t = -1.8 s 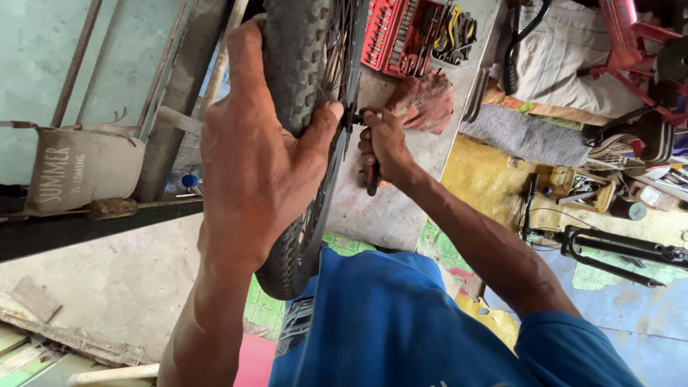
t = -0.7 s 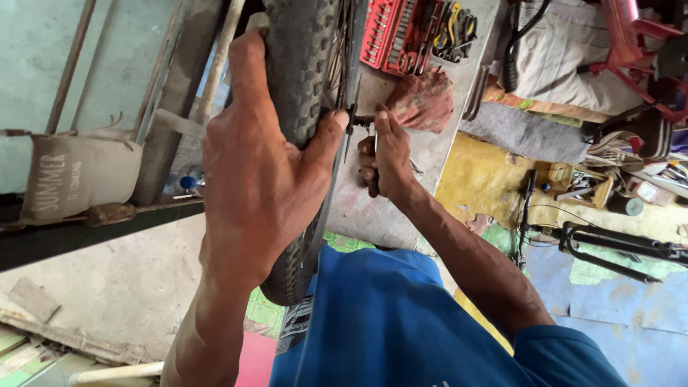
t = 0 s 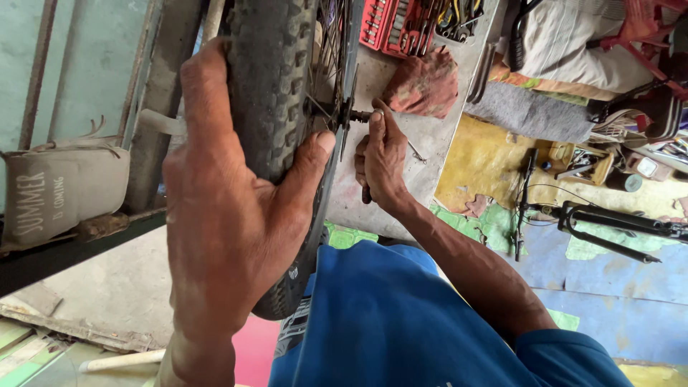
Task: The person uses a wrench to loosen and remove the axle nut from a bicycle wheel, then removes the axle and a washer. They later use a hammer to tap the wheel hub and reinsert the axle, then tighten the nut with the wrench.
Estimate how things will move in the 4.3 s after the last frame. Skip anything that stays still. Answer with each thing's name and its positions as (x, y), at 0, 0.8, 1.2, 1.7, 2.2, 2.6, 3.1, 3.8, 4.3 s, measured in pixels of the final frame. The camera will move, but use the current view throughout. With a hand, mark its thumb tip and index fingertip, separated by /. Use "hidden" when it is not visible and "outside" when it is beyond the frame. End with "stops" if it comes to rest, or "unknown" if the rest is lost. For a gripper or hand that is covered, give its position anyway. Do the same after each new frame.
bicycle wheel: (290, 124) (291, 115) (295, 121) (292, 132) (288, 130) (279, 134) (279, 130) (293, 137) (294, 140)
ratchet wrench: (370, 161) (370, 168) (370, 171) (369, 176) (368, 177) (366, 176) (366, 165) (357, 153) (360, 165)
left hand: (320, 139)/(225, 53) (322, 142)/(231, 49) (327, 147)/(232, 57) (328, 156)/(233, 69) (327, 154)/(231, 57) (314, 165)/(228, 66) (311, 154)/(222, 56) (293, 143)/(204, 47) (297, 133)/(212, 28)
right hand: (377, 113)/(371, 100) (378, 126)/(374, 110) (377, 130)/(375, 112) (377, 130)/(367, 119) (378, 131)/(363, 129) (375, 139)/(367, 126) (370, 144)/(373, 117) (358, 136)/(358, 109) (364, 117)/(353, 117)

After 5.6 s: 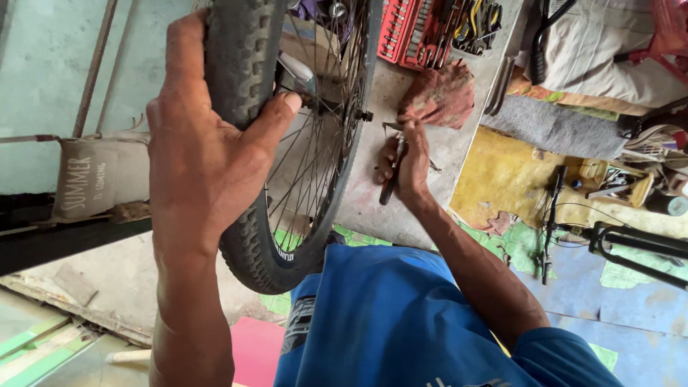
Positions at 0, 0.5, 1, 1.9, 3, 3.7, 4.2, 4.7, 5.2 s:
ratchet wrench: (393, 172) (402, 197) (399, 186) (387, 203) (404, 185) stops
small thin metal wrench: (433, 164) (433, 164) (433, 164) (433, 164) (425, 147) (384, 113) (380, 114) (382, 111) (382, 105)
left hand: (291, 98)/(227, 25) (284, 99)/(237, 29) (276, 103)/(224, 41) (270, 106)/(226, 25) (261, 97)/(214, 35) (263, 83)/(214, 31) (266, 78)/(223, 32) (262, 81)/(224, 9) (266, 76)/outside
right hand: (410, 128)/(399, 125) (376, 189)/(383, 155) (379, 175)/(385, 170) (394, 174)/(386, 181) (412, 140)/(422, 135) (366, 113)/(364, 105) (364, 111)/(363, 106) (368, 108)/(365, 107) (367, 101)/(364, 101)

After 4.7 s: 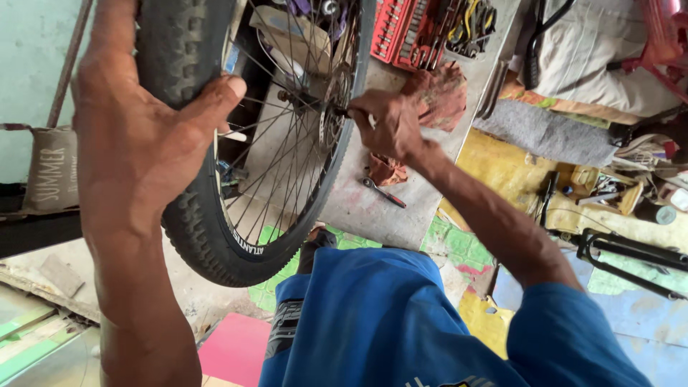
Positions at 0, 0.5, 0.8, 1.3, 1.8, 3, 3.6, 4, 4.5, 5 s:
ratchet wrench: (384, 192) (384, 192) (384, 192) (384, 192) (384, 192) (381, 176) (355, 150) (355, 151) (355, 152) (365, 144)
small thin metal wrench: (363, 116) (365, 110) (373, 107) (371, 110) (372, 109) (402, 140) stops
left hand: (227, 79)/outside (231, 74)/outside (224, 77)/outside (224, 81)/outside (229, 78)/outside (244, 76)/outside (267, 61)/outside (263, 57)/outside (257, 65)/outside (269, 66)/outside
right hand: (354, 111)/(352, 110) (354, 104)/(351, 104) (361, 100)/(359, 98) (359, 102)/(359, 98) (361, 100)/(360, 98) (380, 169)/(379, 151) (377, 103)/(369, 109) (374, 105)/(367, 113) (373, 106)/(366, 110) (376, 94)/(366, 100)

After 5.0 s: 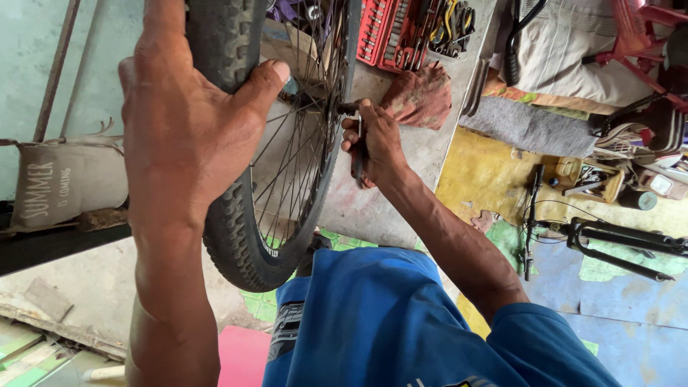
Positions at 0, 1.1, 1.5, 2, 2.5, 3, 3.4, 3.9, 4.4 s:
ratchet wrench: (361, 145) (355, 149) (359, 150) (356, 150) (359, 154) (363, 153) (366, 155) stops
left hand: (280, 73)/outside (283, 70)/outside (291, 63)/outside (302, 74)/outside (303, 81)/outside (310, 81)/outside (314, 85)/outside (316, 82)/outside (319, 83)/(241, 2)
right hand: (367, 98)/(358, 105) (363, 102)/(354, 110) (367, 100)/(359, 101) (370, 106)/(366, 96) (373, 112)/(369, 102) (376, 115)/(373, 103) stops

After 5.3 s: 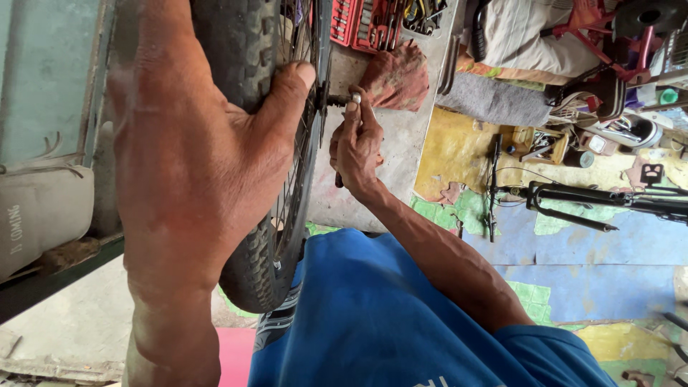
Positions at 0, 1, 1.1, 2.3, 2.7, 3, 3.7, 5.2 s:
bicycle wheel: (269, 116) (250, 102) (246, 104) (251, 94) (241, 84) (224, 76) (256, 92) (256, 87)
left hand: (300, 73)/outside (287, 86)/outside (279, 92)/outside (293, 82)/outside (295, 85)/outside (271, 92)/outside (285, 69)/outside (259, 66)/outside
right hand: (352, 103)/(348, 88) (347, 107)/(344, 92) (347, 109)/(344, 95) (353, 99)/(343, 95) (356, 110)/(352, 92) (352, 122)/(353, 96) (346, 91)/(342, 99) (341, 100)/(332, 100)

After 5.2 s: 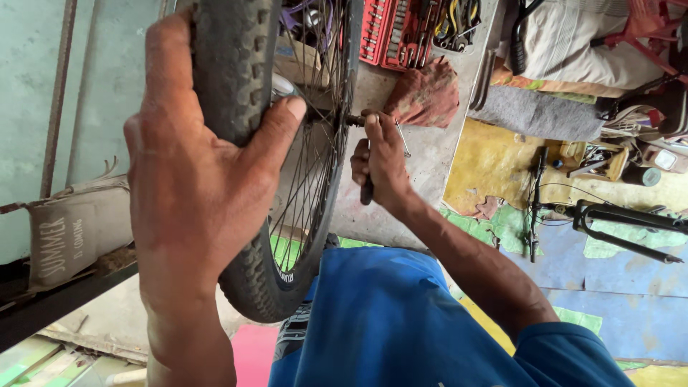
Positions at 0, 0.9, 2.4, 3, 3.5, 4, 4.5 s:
bicycle wheel: (285, 127) (276, 125) (288, 135) (287, 125) (265, 126) (267, 117) (281, 117)
ratchet wrench: (368, 163) (375, 170) (384, 173) (382, 167) (373, 177) (375, 175) hidden
left hand: (288, 109)/(208, 28) (279, 94)/(200, 6) (225, 165)/(168, 99) (244, 162)/(167, 84) (221, 160)/(147, 90) (220, 130)/(148, 67) (239, 117)/(171, 44)
right hand: (372, 119)/(364, 118) (372, 136)/(369, 138) (373, 168)/(374, 165) (369, 154)/(371, 148) (364, 170)/(362, 147) (366, 173)/(366, 151) (351, 156)/(351, 142)

